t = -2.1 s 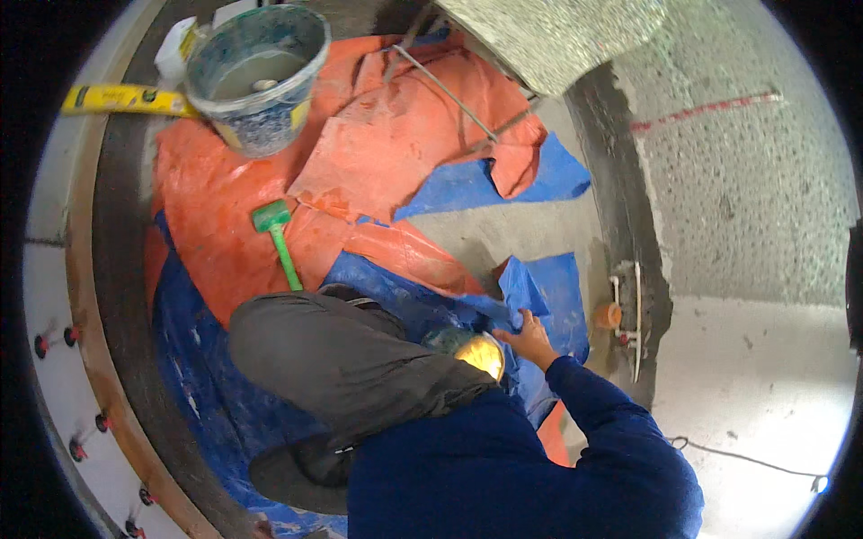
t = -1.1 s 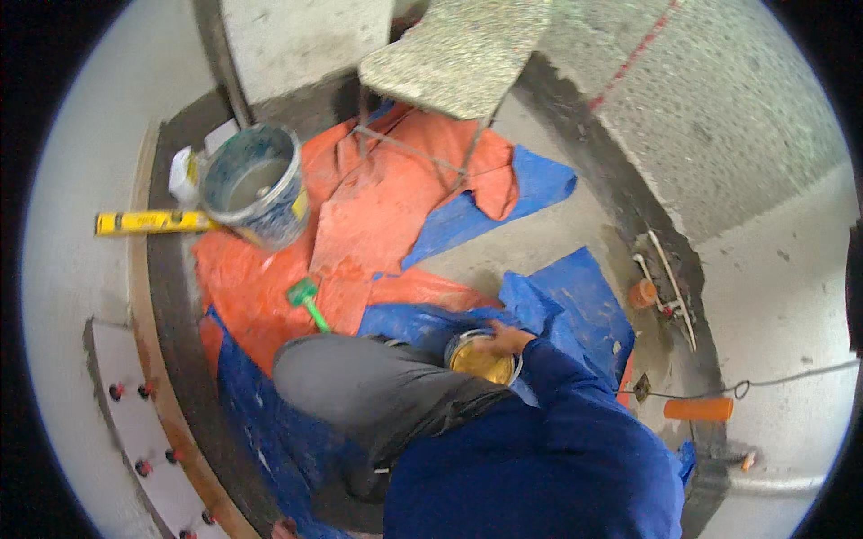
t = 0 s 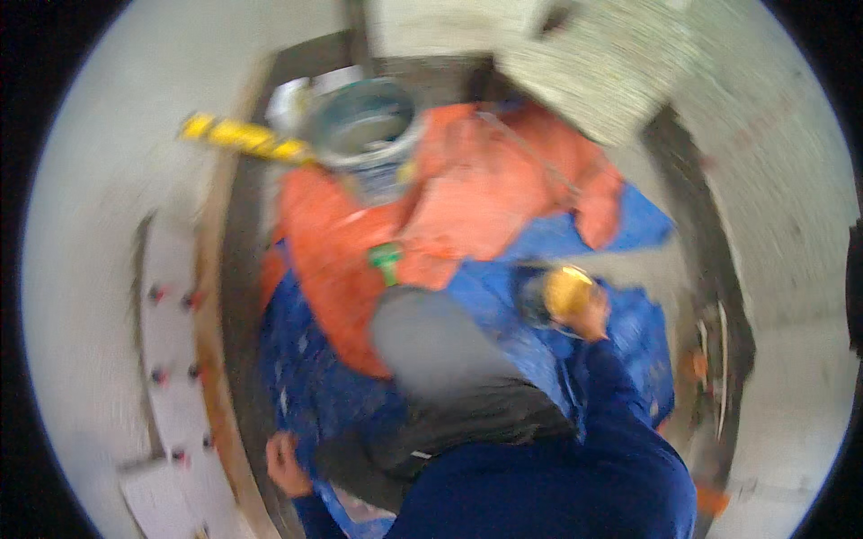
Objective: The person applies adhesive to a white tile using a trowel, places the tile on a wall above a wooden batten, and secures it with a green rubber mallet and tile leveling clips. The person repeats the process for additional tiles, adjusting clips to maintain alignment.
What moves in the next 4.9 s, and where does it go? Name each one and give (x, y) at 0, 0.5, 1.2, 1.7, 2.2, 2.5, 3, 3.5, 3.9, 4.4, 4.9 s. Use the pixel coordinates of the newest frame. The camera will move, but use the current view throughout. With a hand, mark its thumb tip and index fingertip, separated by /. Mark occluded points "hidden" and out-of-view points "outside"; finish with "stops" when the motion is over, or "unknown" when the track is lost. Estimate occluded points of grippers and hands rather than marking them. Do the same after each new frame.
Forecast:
green rubber mallet: (387, 261) (387, 261) (387, 261) (385, 254) (451, 208) (440, 341) (401, 406) (303, 458) (308, 498) (158, 437) (190, 451)
clear plastic bag of leveling clips: hidden (354, 497) (354, 497) (354, 497) (354, 497) (354, 497) (354, 497) (366, 468) (327, 521) (331, 538) (331, 538)
left hand: (285, 441)/(288, 437) (374, 502)/(370, 512) (537, 497)/(530, 515) (423, 415)/(408, 412) (501, 456)/(476, 438) (473, 446)/(446, 435) (418, 505)/(403, 491) (359, 487)/(358, 487) (321, 527)/(322, 533) (205, 499)/(188, 509) (209, 474)/(184, 485)
right hand: (551, 318)/(581, 279) (423, 275)/(425, 263) (416, 290)/(419, 286) (393, 269)/(396, 267) (477, 273)/(477, 250) (470, 385)/(474, 367) (460, 429)/(450, 418) (332, 446)/(313, 436) (322, 461)/(309, 455) (197, 439)/(188, 421) (212, 428)/(191, 418)

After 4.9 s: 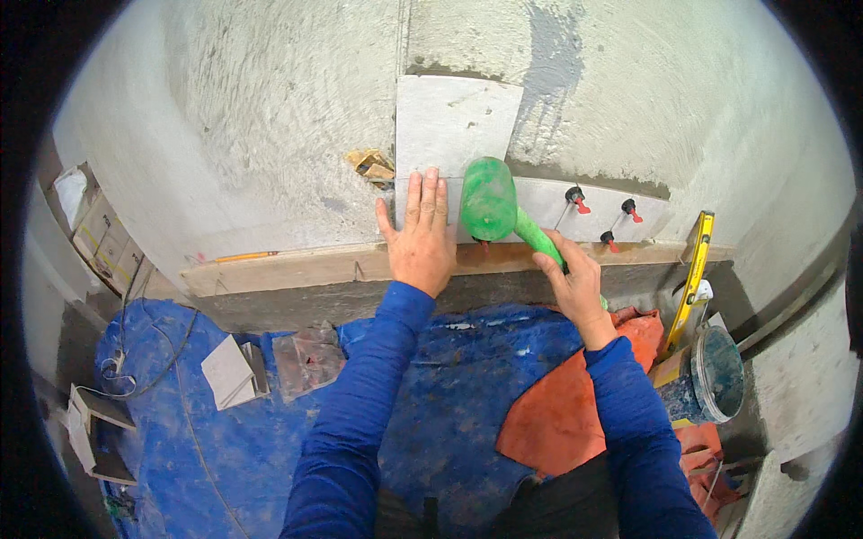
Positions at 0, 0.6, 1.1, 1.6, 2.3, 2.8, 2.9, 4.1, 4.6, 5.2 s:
green rubber mallet: (510, 216) (504, 212) (540, 156) (518, 157) (516, 153) (497, 160) (501, 167) (515, 178) (511, 181) (519, 178)
left hand: (446, 225)/(442, 183) (467, 224)/(446, 177) (468, 195)/(456, 146) (476, 196)/(457, 146) (482, 199)/(456, 148) (464, 222)/(435, 171) (464, 223)/(435, 171) (480, 213)/(458, 162) stops
right hand: (535, 256)/(544, 231) (529, 246)/(537, 223) (552, 208)/(555, 193) (533, 206)/(539, 187) (526, 203)/(534, 182) (527, 209)/(530, 189) (530, 212)/(533, 189) (533, 229)/(535, 217) (539, 229)/(545, 211) (541, 230)/(548, 213)

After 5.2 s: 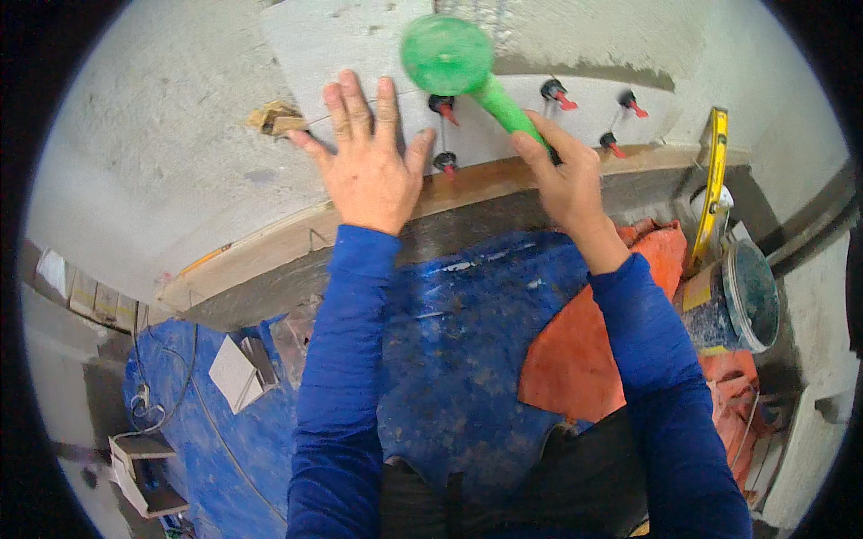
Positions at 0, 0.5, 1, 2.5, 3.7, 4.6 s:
green rubber mallet: (476, 84) (467, 82) (476, 67) (476, 36) (433, 62) (472, 48)
left hand: (428, 134)/(387, 79) (440, 148)/(390, 97) (448, 139)/(409, 85) (454, 134)/(415, 86) (413, 111)/(364, 69) (352, 106)/(304, 76)
right hand: (515, 139)/(522, 118) (505, 135)/(512, 111) (512, 124)/(522, 98) (505, 104)/(514, 82) (476, 113)/(483, 77) (504, 105)/(510, 80)

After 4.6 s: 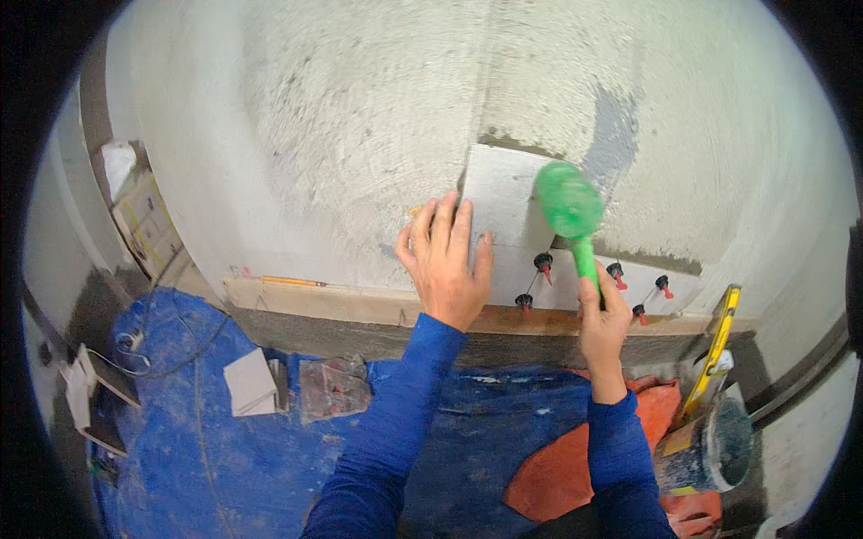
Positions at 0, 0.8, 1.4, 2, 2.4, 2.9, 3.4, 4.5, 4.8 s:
green rubber mallet: (577, 229) (614, 266) (609, 272) (604, 266) (595, 256) (597, 252) stops
left hand: (492, 242)/(470, 203) (500, 245)/(470, 199) (523, 283)/(498, 239) (505, 279)/(485, 231) stops
right hand: (584, 279)/(592, 260) (605, 308)/(591, 307) (602, 309)/(586, 301) (604, 289)/(579, 294) (598, 284)/(571, 292) stops

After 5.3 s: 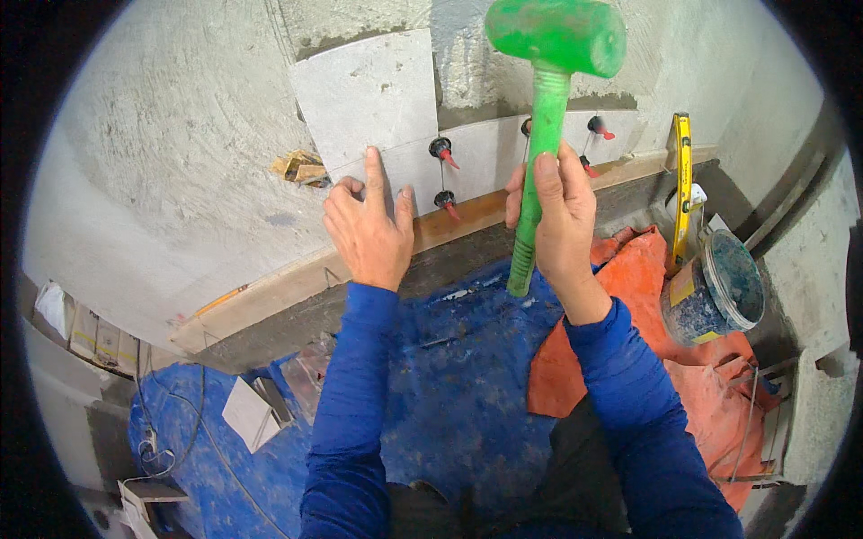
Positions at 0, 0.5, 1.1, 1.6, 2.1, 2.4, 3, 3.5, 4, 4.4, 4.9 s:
green rubber mallet: (549, 101) (479, 160) (468, 150) (467, 145) (465, 141) (496, 152) (452, 427) (462, 449) (432, 457) (344, 465) (340, 470)
clear plastic bag of leveling clips: (307, 376) (307, 376) (307, 376) (307, 376) (307, 376) (307, 376) (307, 376) (329, 369) stops
left hand: (404, 194)/(374, 149) (410, 192)/(382, 149) (412, 192)/(383, 147) (411, 191)/(378, 146) (412, 191)/(378, 147) (373, 174)/(344, 144) (217, 346)/(225, 347) (336, 374)/(328, 377) (336, 375)/(324, 372) (333, 373)/(324, 372) (324, 387)/(321, 386)
right hand: (543, 158)/(528, 135) (513, 209)/(515, 179) (501, 197)/(502, 166) (501, 194)/(502, 164) (502, 193)/(506, 165) (511, 212)/(512, 186) (487, 423)/(486, 412) (511, 443)/(503, 436) (485, 457)/(472, 449) (381, 484)/(368, 464) (402, 509)/(383, 485)

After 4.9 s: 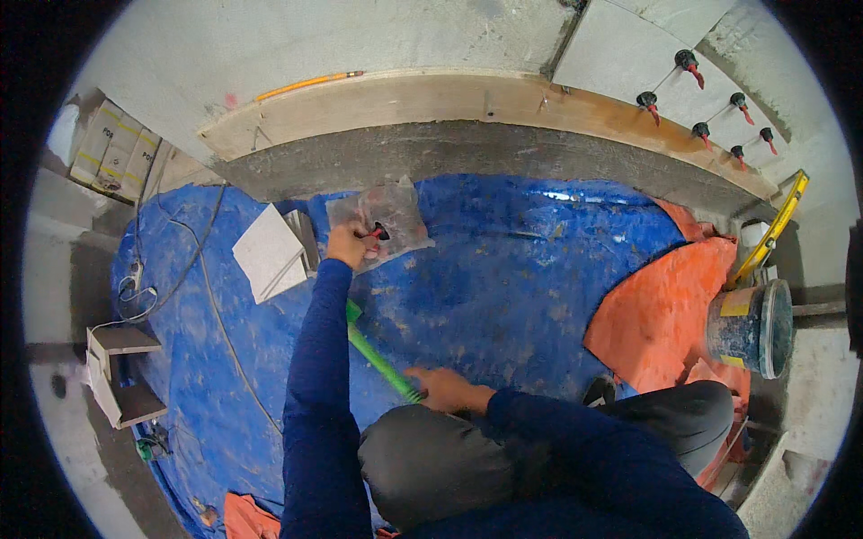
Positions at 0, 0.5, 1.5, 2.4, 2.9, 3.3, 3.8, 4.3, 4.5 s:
green rubber mallet: (368, 348) (347, 357) stops
clear plastic bag of leveling clips: (380, 224) (375, 230) (379, 253) stops
black and red leveling clip: (375, 233) (360, 245) (388, 302) (394, 311) (398, 317) hidden hidden hidden hidden
black and red leveling clip: hidden hidden hidden hidden (411, 288) (408, 265) (404, 240) (401, 218) (400, 225)
left hand: (370, 241)/(367, 239) (366, 248)/(364, 255) (381, 308)/(376, 298) (362, 292)/(368, 276) (412, 312)/(405, 305) (381, 260)/(371, 244) (368, 244)/(370, 239) stops
right hand: (417, 411)/(402, 376) (450, 290)/(451, 272) (413, 271)/(394, 265) (415, 249)/(399, 237) (391, 288)/(392, 279) (391, 253)/(389, 242) (385, 234)/(390, 234) (390, 219)/(397, 219) (387, 226)/(394, 225)

